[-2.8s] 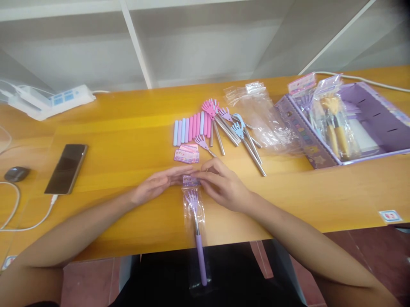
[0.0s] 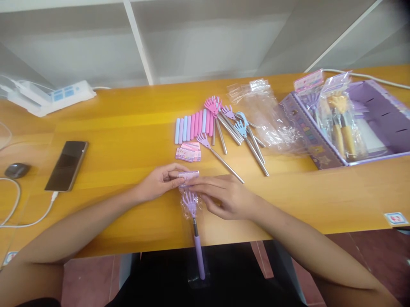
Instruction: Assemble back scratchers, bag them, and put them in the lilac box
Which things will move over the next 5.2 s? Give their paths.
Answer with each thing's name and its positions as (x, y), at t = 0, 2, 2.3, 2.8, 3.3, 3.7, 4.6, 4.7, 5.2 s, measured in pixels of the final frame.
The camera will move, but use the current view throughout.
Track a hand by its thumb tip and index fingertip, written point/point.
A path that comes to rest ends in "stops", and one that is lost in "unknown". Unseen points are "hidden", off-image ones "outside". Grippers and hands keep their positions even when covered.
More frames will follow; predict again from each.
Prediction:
purple back scratcher in labelled clear bag: (195, 227) (339, 114) (345, 118) stops
light blue handle grip: (177, 130) (177, 130) (177, 130) (177, 130) (177, 130) (177, 130) (155, 139) (150, 138) (169, 155)
telescopic back scratcher with blue claw: (252, 149) (252, 149) (252, 149) (252, 149) (252, 149) (255, 147) (254, 150) (256, 149) (273, 134)
left hand: (185, 180)/(190, 173) (171, 173)/(188, 176) (174, 176)/(187, 181) (179, 179)/(183, 189) (169, 158)/(175, 143) (171, 157)/(177, 141) (153, 145)/(152, 138) (150, 145)/(150, 135) (165, 157)/(170, 152)
right hand: (205, 197)/(188, 192) (332, 104)/(341, 103) (342, 94)/(361, 75) (238, 136)/(228, 130) (258, 130)/(253, 131) (247, 136)/(249, 141) (244, 143)/(251, 146) (245, 142)/(252, 145) (262, 117)/(258, 133)

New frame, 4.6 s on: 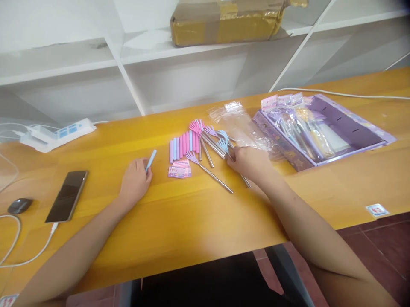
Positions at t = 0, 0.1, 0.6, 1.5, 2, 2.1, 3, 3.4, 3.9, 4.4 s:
light blue handle grip: (151, 161) (146, 161) (164, 174) (170, 182) (173, 184) (174, 186) (173, 187) stops
telescopic back scratcher with blue claw: (234, 163) (236, 162) (237, 151) (209, 166) (210, 169) (210, 169) (206, 173) (205, 175) (204, 177) (202, 180)
left hand: (149, 167)/(148, 161) (146, 168)/(146, 158) (159, 177)/(164, 172) (162, 192)/(172, 189) (165, 187)/(174, 192) (167, 188)/(174, 194) (165, 187)/(174, 190) (166, 189)/(174, 192) stops
right hand: (229, 156)/(236, 158) (230, 156)/(237, 158) (234, 136)/(236, 149) (220, 155)/(219, 164) (218, 160)/(218, 167) (218, 161)/(218, 168) (215, 163)/(215, 171) (214, 165)/(213, 173) (212, 168)/(211, 176) (209, 170)/(207, 179)

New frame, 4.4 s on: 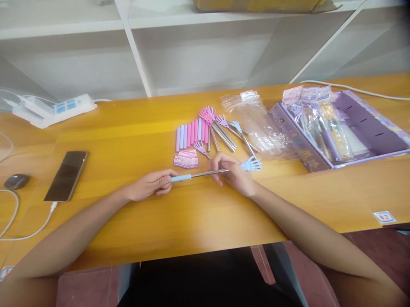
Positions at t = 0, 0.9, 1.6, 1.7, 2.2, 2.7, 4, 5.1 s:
light blue handle grip: (179, 178) (183, 185) (183, 186) (184, 186) (184, 188) (184, 190) (187, 195) (185, 194)
telescopic back scratcher with blue claw: (221, 171) (215, 178) (214, 182) (214, 183) (213, 187) (212, 190) (213, 195) (210, 181)
left hand: (172, 178)/(179, 183) (178, 184)/(183, 190) (178, 184)/(185, 190) (178, 184)/(185, 190) (178, 186)/(184, 192) (178, 187)/(185, 194) (182, 192)/(187, 198) (189, 196)/(181, 205)
right hand: (220, 161)/(217, 171) (212, 169)/(197, 168) (211, 172)/(191, 166) (210, 173)/(191, 168) (211, 178)/(188, 177) (207, 184)/(185, 183) (204, 189)/(182, 189) (218, 158)/(200, 170)

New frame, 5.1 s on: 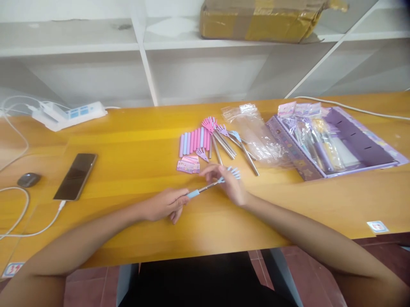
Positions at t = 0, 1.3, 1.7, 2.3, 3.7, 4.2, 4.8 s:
light blue handle grip: (188, 197) (190, 208) (182, 203) (180, 199) (189, 207) (185, 209) (182, 209)
telescopic back scratcher with blue claw: (212, 185) (320, 192) (201, 193) (196, 184) (296, 177) (300, 182) (262, 157)
left hand: (192, 198)/(184, 207) (191, 212)/(182, 225) (185, 201)/(181, 219) (188, 196)/(184, 208) (195, 209)/(183, 220) (193, 210)/(183, 222) (191, 207)/(183, 222)

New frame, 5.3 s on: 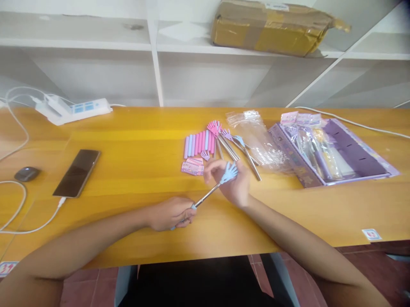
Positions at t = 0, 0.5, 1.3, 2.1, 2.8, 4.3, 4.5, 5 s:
light blue handle grip: (184, 217) (181, 212) (185, 197) (188, 204) (185, 202) (177, 200) stops
telescopic back scratcher with blue claw: (213, 188) (203, 192) (207, 184) (318, 189) (301, 169) (193, 179) stops
clear plastic bag: (260, 140) (260, 140) (260, 140) (260, 140) (260, 140) (260, 140) (260, 140) (270, 135)
left hand: (197, 212)/(184, 225) (198, 203)/(186, 221) (196, 194)/(187, 207) (198, 207)/(184, 217) (195, 201)/(182, 213) (190, 186)/(194, 194) stops
right hand: (238, 157)/(207, 175) (227, 167)/(195, 190) (212, 167)/(198, 181) unknown

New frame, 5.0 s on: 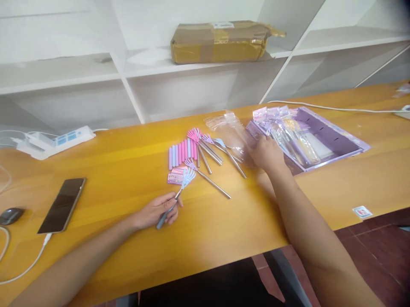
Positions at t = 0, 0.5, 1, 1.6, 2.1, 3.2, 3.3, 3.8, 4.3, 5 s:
light blue handle grip: (165, 215) (165, 216) (165, 217) (169, 206) (173, 206) hidden hidden (203, 196) (200, 195) (189, 194)
telescopic back scratcher with blue claw: (180, 191) (180, 192) (179, 191) (183, 187) (186, 192) (191, 189) (191, 190) (189, 191) (181, 192) (168, 190)
clear plastic bag: (241, 136) (238, 137) (234, 125) (149, 188) (165, 199) (135, 178) (134, 178) (127, 183) (131, 183) (130, 181)
left hand: (176, 199)/(181, 207) (176, 200)/(181, 209) (175, 200)/(182, 204) (181, 212)/(184, 203) (183, 217)/(180, 223) (158, 181)/(161, 184) (160, 182)/(164, 185) (167, 191)/(166, 188) stops
right hand: (246, 146)/(256, 141) (245, 148)/(255, 143) (246, 141)/(252, 131) (184, 223)/(175, 198) (182, 198)/(180, 201) (194, 191)/(193, 193) (193, 193)/(191, 193) (191, 196)/(191, 193) (191, 196)/(194, 197) (191, 197)/(191, 197)

